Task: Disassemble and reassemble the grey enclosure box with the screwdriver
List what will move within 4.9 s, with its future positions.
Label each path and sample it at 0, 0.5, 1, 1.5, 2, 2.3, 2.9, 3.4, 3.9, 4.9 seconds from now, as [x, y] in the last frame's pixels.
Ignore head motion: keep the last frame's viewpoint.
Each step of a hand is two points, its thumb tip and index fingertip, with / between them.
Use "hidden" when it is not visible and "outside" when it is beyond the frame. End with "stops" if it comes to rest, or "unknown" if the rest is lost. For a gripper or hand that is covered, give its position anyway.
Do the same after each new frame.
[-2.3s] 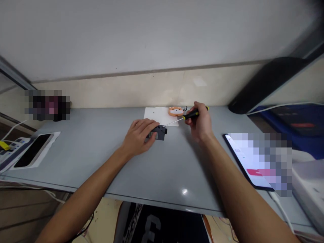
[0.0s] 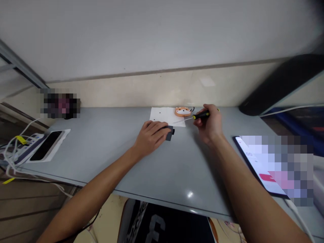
black and yellow screwdriver: [200, 115] [192, 113] [177, 115] [178, 115] [185, 113] [187, 111] [189, 111] [192, 111] [190, 115] [181, 120]
tiny black screw: [160, 113] [160, 113] [160, 113] [160, 112] [163, 110] [166, 108] [168, 109] [167, 109] [162, 122] hidden
left hand: [165, 133]/[170, 131] [163, 135]/[172, 133] [164, 136]/[172, 133] [164, 137]/[170, 134] [155, 131]/[156, 128] [156, 129]/[157, 128] [161, 137]/[161, 128] [164, 147]/[163, 134] [154, 125]/[151, 136] [156, 135]/[156, 128]
right hand: [203, 105]/[203, 112] [200, 104]/[196, 111] [177, 112]/[176, 114] [180, 110]/[178, 114] [190, 104]/[186, 114] [195, 102]/[190, 112] [197, 102]/[191, 111] [204, 99]/[195, 109] [202, 100]/[195, 113] [191, 104]/[183, 115]

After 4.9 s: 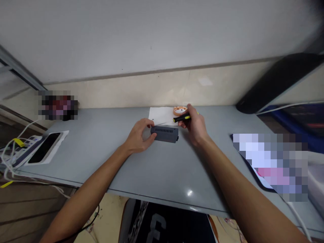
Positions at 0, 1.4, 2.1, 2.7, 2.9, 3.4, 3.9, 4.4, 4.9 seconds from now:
black and yellow screwdriver: [179, 119] [186, 113] [201, 115] [200, 115] stops
tiny black screw: [153, 119] [160, 116] hidden hidden hidden hidden hidden hidden hidden
left hand: [155, 134]/[155, 127] [160, 133]/[165, 129] [160, 134]/[168, 128] [161, 136]/[172, 128] [161, 135]/[170, 126] [161, 136]/[171, 129] [162, 136]/[172, 129] [164, 137]/[172, 130] [153, 131]/[155, 128]
right hand: [188, 103]/[181, 115] [198, 98]/[188, 110] [210, 99]/[204, 110] [209, 100]/[203, 110] [208, 100]/[203, 110] [207, 101]/[202, 111] [209, 101]/[205, 110] [208, 102]/[205, 109] [207, 102]/[203, 110]

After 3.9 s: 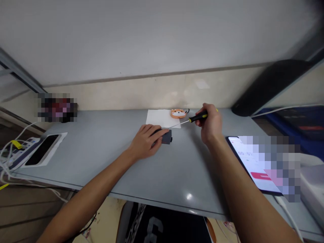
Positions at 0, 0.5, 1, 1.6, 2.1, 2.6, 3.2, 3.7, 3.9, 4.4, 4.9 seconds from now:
black and yellow screwdriver: [196, 117] [195, 117] [194, 116] [195, 116] [194, 117] [191, 117] [188, 118] [197, 115] [196, 115] [199, 120] [174, 137]
left hand: [159, 138]/[169, 131] [161, 139]/[169, 132] [150, 133]/[152, 130] [153, 138]/[152, 133] [154, 137]/[155, 129] [153, 129]/[155, 127] [155, 130]/[156, 133] [159, 150]/[162, 132] [159, 150]/[162, 132] [159, 146]/[162, 130] [156, 145]/[162, 129]
right hand: [204, 105]/[200, 113] [204, 105]/[201, 112] [203, 105]/[199, 113] [204, 105]/[198, 112] [201, 105]/[195, 113] [199, 107]/[193, 116] [195, 108]/[190, 117] [208, 105]/[201, 111] [207, 105]/[200, 111] [208, 106]/[204, 114] [171, 127]/[178, 140]

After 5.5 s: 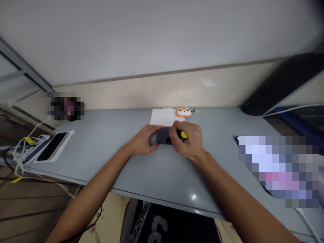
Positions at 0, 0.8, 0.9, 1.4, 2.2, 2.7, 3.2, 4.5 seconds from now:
black and yellow screwdriver: [175, 138] [176, 136] [177, 136] [179, 134] [192, 133] stops
right hand: [173, 128]/[180, 138] [174, 126]/[183, 137] [175, 126]/[184, 137] [177, 123]/[183, 135] [189, 121]/[200, 130] [187, 121]/[197, 130] [189, 120]/[201, 130] [189, 120]/[200, 130]

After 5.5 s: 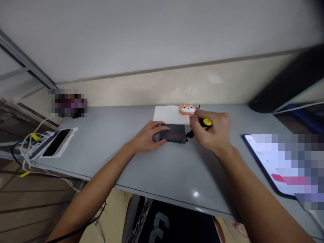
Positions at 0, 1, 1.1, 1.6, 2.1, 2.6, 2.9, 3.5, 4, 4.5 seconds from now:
black and yellow screwdriver: [195, 131] [197, 130] [197, 130] [198, 129] [199, 129] [199, 129] [200, 129] [202, 128] [199, 129] [198, 129]
left hand: [166, 141]/[171, 130] [165, 141]/[170, 130] [166, 141]/[171, 130] [165, 141]/[170, 130] [165, 141]/[170, 130] [166, 141]/[171, 130] [165, 141]/[171, 130] [168, 142]/[174, 134] stops
right hand: [193, 118]/[204, 129] [194, 117]/[205, 128] [194, 118]/[206, 128] [196, 116]/[202, 128] [197, 116]/[202, 128] [198, 115]/[203, 128] [199, 115]/[204, 128] [200, 114]/[205, 127] [196, 117]/[208, 127] [195, 117]/[205, 127]

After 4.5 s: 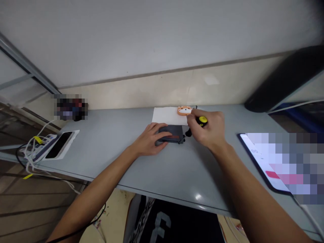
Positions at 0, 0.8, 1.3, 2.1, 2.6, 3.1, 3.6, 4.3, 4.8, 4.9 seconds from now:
black and yellow screwdriver: [193, 129] [192, 129] [193, 130] [194, 129] [195, 129] [193, 131] [196, 125] [203, 119] stops
left hand: [166, 142]/[173, 136] [166, 142]/[173, 137] [167, 143]/[174, 138] [167, 142]/[175, 139] [170, 142]/[175, 141] [170, 143]/[175, 141] [171, 143]/[172, 141] [162, 114]/[162, 116] [163, 116]/[164, 118] [163, 117]/[164, 118]
right hand: [190, 118]/[200, 127] [190, 117]/[200, 127] [190, 118]/[201, 127] [193, 117]/[200, 127] [193, 117]/[198, 128] [190, 118]/[200, 129] [198, 112]/[195, 123] [209, 107]/[202, 116] stops

